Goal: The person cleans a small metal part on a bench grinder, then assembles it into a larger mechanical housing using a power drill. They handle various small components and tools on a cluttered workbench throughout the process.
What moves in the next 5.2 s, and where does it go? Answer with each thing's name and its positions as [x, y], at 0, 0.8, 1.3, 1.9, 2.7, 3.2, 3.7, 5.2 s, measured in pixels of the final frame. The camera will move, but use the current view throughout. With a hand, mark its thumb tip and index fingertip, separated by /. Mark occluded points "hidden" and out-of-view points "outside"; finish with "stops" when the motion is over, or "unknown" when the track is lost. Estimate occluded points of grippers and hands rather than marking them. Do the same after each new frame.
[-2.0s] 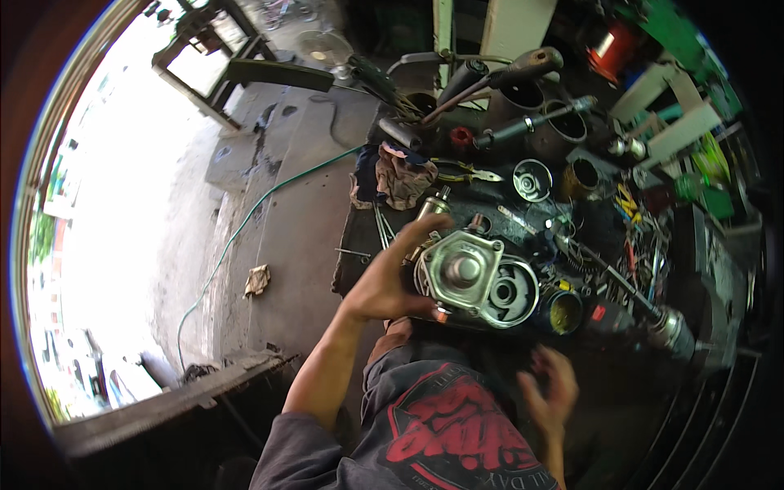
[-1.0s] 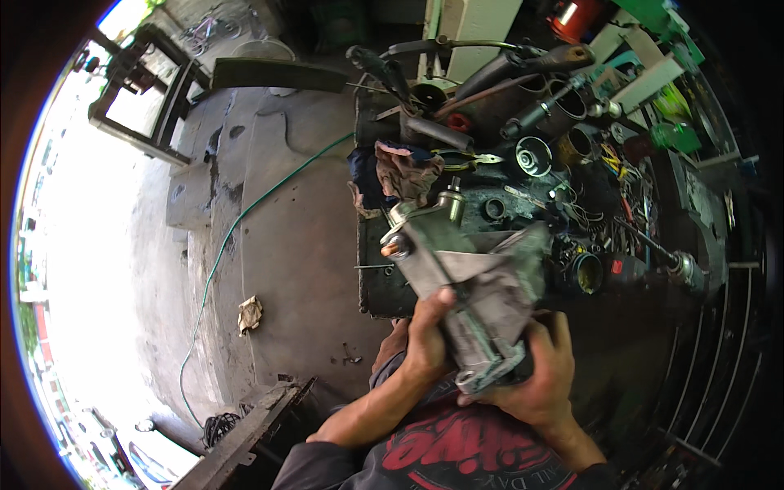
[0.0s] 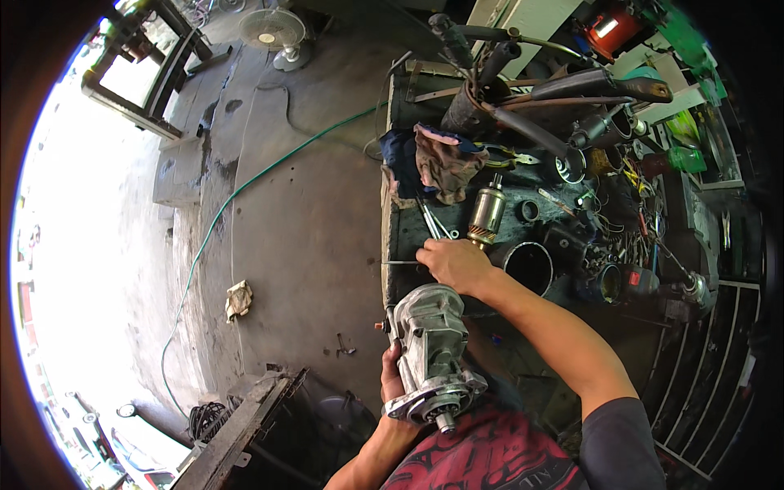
silver starter motor housing: [431, 353] [452, 322] [447, 325] [405, 337] [441, 318] [443, 314] [410, 325] [445, 324]
long steel bolt: [403, 262] [482, 349] [454, 358] [446, 348] [434, 333] [442, 327] hidden [435, 344]
long steel bolt: hidden hidden hidden hidden [506, 335] hidden hidden [473, 355]
long steel bolt: [440, 225] [440, 225] [440, 225] [440, 225] [440, 225] [440, 225] [440, 225] [475, 219]
left hand: [388, 345]/[426, 324] [411, 309]/[462, 302] [402, 313]/[452, 304] [421, 359]/[434, 352] [406, 310]/[447, 309] [401, 306]/[451, 305] [435, 359]/[435, 336] [401, 311]/[451, 307]
right hand: [433, 266]/[430, 261] [512, 360]/[513, 351] [489, 333]/[495, 298] [435, 287]/[439, 284] [520, 342]/[520, 325] [488, 346]/[480, 322] [483, 340]/[485, 327] [476, 237]/[486, 228]

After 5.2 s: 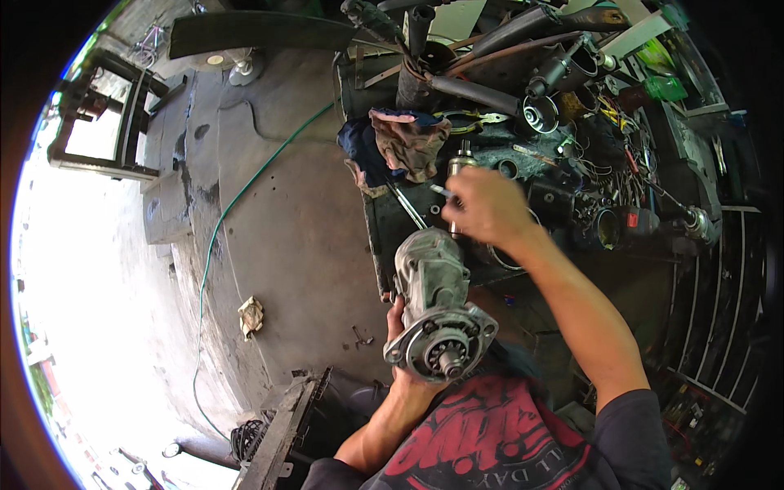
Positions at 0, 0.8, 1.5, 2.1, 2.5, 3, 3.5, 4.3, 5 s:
silver starter motor housing: [436, 304] [469, 253] [473, 249] [461, 255] [431, 264] [440, 274] [457, 254] [456, 269] [462, 267]
cordless impact driver with long extension: [691, 222] [691, 222] [691, 222] [691, 222] [691, 222] [691, 222] [684, 266] [647, 364] [640, 354]
long steel bolt: [430, 326] [474, 244] [475, 239] hidden hidden hidden hidden [467, 275] [474, 276]
long steel bolt: [472, 330] [507, 258] [507, 252] hidden hidden hidden hidden hidden hidden
long steel bolt: [443, 192] [520, 314] [500, 310] hidden hidden hidden hidden hidden hidden
left hand: [390, 299]/[439, 286] [426, 242]/[464, 234] [426, 247]/[463, 234] [416, 250]/[452, 238] [406, 270]/[433, 258] [419, 274]/[448, 258] [411, 260]/[450, 237] [413, 265]/[446, 243] [415, 265]/[453, 244]
right hand: [452, 209]/[460, 198] [530, 335]/[538, 324] [494, 320]/[500, 305] [559, 281]/[561, 267] [538, 359]/[524, 364] [631, 232]/[629, 215] [700, 261]/[703, 246] [612, 381]/[620, 344] [607, 367]/[621, 338]

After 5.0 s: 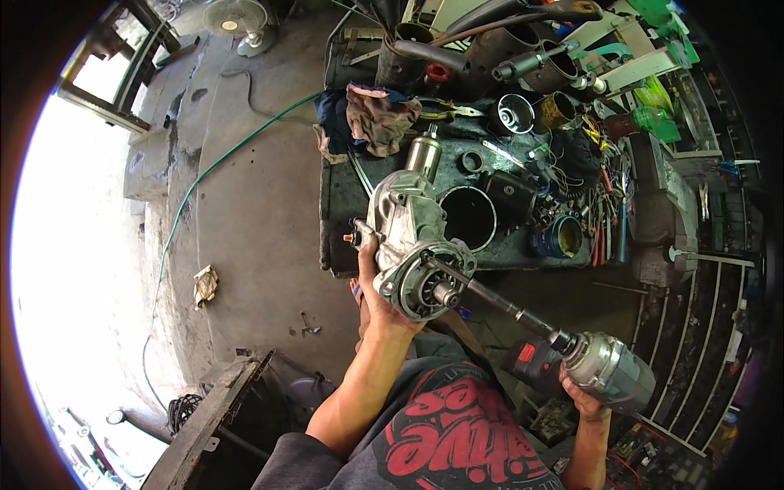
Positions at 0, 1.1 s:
cordless impact driver with long extension: [598, 365] [615, 374]
right hand: [561, 380]/[579, 351] [590, 391]/[612, 363]

